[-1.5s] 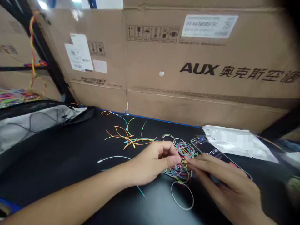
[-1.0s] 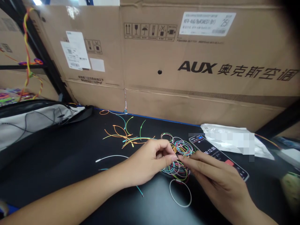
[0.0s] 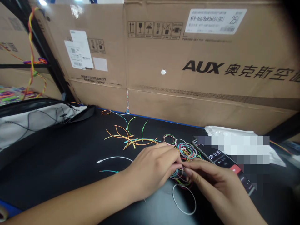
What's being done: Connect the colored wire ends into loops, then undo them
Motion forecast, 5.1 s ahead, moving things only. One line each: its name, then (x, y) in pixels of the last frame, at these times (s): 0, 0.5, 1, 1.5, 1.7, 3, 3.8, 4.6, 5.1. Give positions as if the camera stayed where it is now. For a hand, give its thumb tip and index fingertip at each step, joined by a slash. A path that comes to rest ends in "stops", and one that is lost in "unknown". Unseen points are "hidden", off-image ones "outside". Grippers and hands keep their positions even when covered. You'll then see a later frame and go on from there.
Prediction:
black wire with screw clasp: (183, 166) (186, 169) (188, 167) (186, 171) (185, 171) (195, 192) (187, 170) (194, 173) (196, 193)
left hand: (180, 164)/(178, 169) (184, 167)/(186, 172) (185, 167)/(187, 171) (184, 168)/(186, 172) (185, 169)/(186, 173) (197, 193)/(197, 191) (188, 167)/(184, 165) (192, 163)/(185, 178) (212, 209)/(178, 198)
right hand: (183, 171)/(176, 165) (186, 172)/(182, 173) (188, 165)/(188, 176) (185, 175)/(179, 175) (186, 175)/(179, 176) (196, 200)/(198, 201) (186, 172)/(189, 177) (252, 204)/(239, 210) (210, 203)/(216, 208)

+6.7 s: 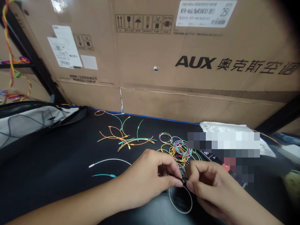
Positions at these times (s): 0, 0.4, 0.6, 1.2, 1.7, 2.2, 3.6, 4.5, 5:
black wire with screw clasp: (184, 181) (186, 180) (187, 180) (185, 181) (183, 177) (184, 177) (192, 163) (192, 180) (191, 184)
left hand: (186, 186)/(182, 182) (190, 184)/(186, 189) (192, 189)/(186, 185) (189, 189)/(184, 183) (186, 182)/(184, 179) (186, 181)/(187, 178) (176, 163)/(173, 158) (195, 184)/(183, 183) (196, 201)/(183, 185)
right hand: (179, 190)/(198, 190) (181, 177)/(198, 185) (182, 177)/(201, 185) (180, 179)/(198, 188) (178, 185)/(196, 189) (179, 186)/(198, 191) (207, 146)/(220, 164) (198, 173)/(208, 190) (192, 184)/(205, 198)

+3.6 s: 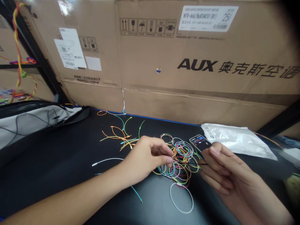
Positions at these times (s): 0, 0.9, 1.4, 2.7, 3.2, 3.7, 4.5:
black wire with screw clasp: (193, 164) (193, 180) (193, 184) (187, 179) (189, 177) (189, 175) (187, 181)
left hand: (177, 164)/(175, 159) (197, 184)/(184, 183) (198, 200)/(184, 184) (191, 185)/(183, 180) (192, 179)/(185, 180) (192, 176)/(186, 168) (191, 187)/(184, 186)
right hand: (208, 147)/(221, 165) (199, 173)/(209, 190) (194, 184)/(206, 198) (184, 174)/(202, 188) (186, 172)/(205, 189) (187, 171)/(201, 187) (186, 174)/(201, 189)

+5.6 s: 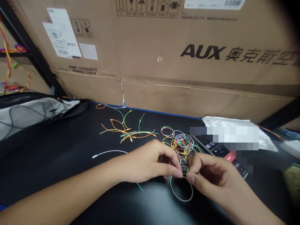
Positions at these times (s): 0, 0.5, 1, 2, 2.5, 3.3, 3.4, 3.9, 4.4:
black wire with screw clasp: (185, 171) (185, 169) (183, 170) (183, 171) (183, 172) (186, 148) (188, 148) hidden hidden
green wire with screw clasp: (140, 121) (140, 121) (140, 121) (140, 121) (140, 121) (140, 121) (147, 115) (151, 121) (154, 123)
left hand: (190, 179)/(183, 179) (188, 174)/(185, 173) (185, 176)/(182, 172) (183, 177)/(184, 179) (184, 174)/(185, 173) (147, 124)/(145, 128) (147, 125)/(147, 128) (156, 135)/(154, 129) (158, 136)/(156, 130)
right hand: (182, 173)/(195, 182) (180, 178)/(194, 183) (178, 176)/(192, 183) (178, 177)/(191, 190) (181, 171)/(189, 184) (191, 150)/(186, 151) (193, 148)/(189, 147) (179, 158)/(176, 162) (181, 155)/(179, 165)

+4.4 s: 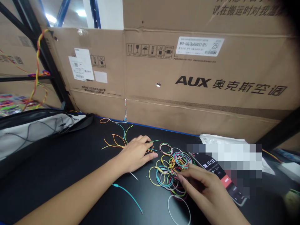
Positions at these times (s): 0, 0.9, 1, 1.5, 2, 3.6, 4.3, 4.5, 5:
green wire with screw clasp: (154, 141) (150, 145) (149, 142) (174, 158) (171, 186) (189, 195) (194, 164) (196, 162) (189, 166)
left hand: (157, 154)/(155, 147) (141, 143)/(147, 144) (140, 140)/(146, 141) (158, 149)/(165, 151) (178, 176)/(182, 178) (191, 213)/(192, 209) (199, 220)/(199, 220) (195, 209)/(198, 211) (184, 173)/(181, 174)
right hand: (178, 174)/(177, 185) (178, 178)/(182, 195) (178, 179)/(181, 195) (181, 171)/(178, 159) (178, 181)/(175, 190) (186, 192)/(168, 176) (196, 162)/(188, 164) (200, 158)/(193, 161) (198, 165)/(200, 155)

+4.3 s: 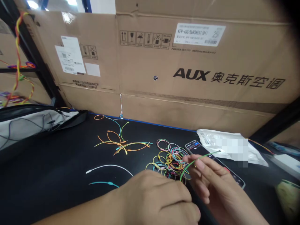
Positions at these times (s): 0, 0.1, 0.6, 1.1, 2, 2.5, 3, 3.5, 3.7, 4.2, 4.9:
green wire with screw clasp: (193, 162) (194, 159) (188, 165) (187, 177) (174, 166) (182, 173) (177, 205) (178, 193) (178, 193) (178, 191) (174, 189)
left hand: (197, 220)/(197, 219) (192, 209)/(196, 209) (181, 171)/(178, 172) (173, 156)/(166, 152) (166, 147)/(159, 149) (172, 165)/(162, 160) (185, 197)/(170, 184) (189, 214)/(169, 198) (188, 212)/(169, 197) (187, 209)/(168, 195) (175, 197)/(168, 196)
right hand: (194, 159)/(185, 160) (198, 154)/(190, 157) (195, 161)/(198, 151) (193, 171)/(199, 162) (194, 157)/(192, 145) (200, 155)/(199, 151) unknown

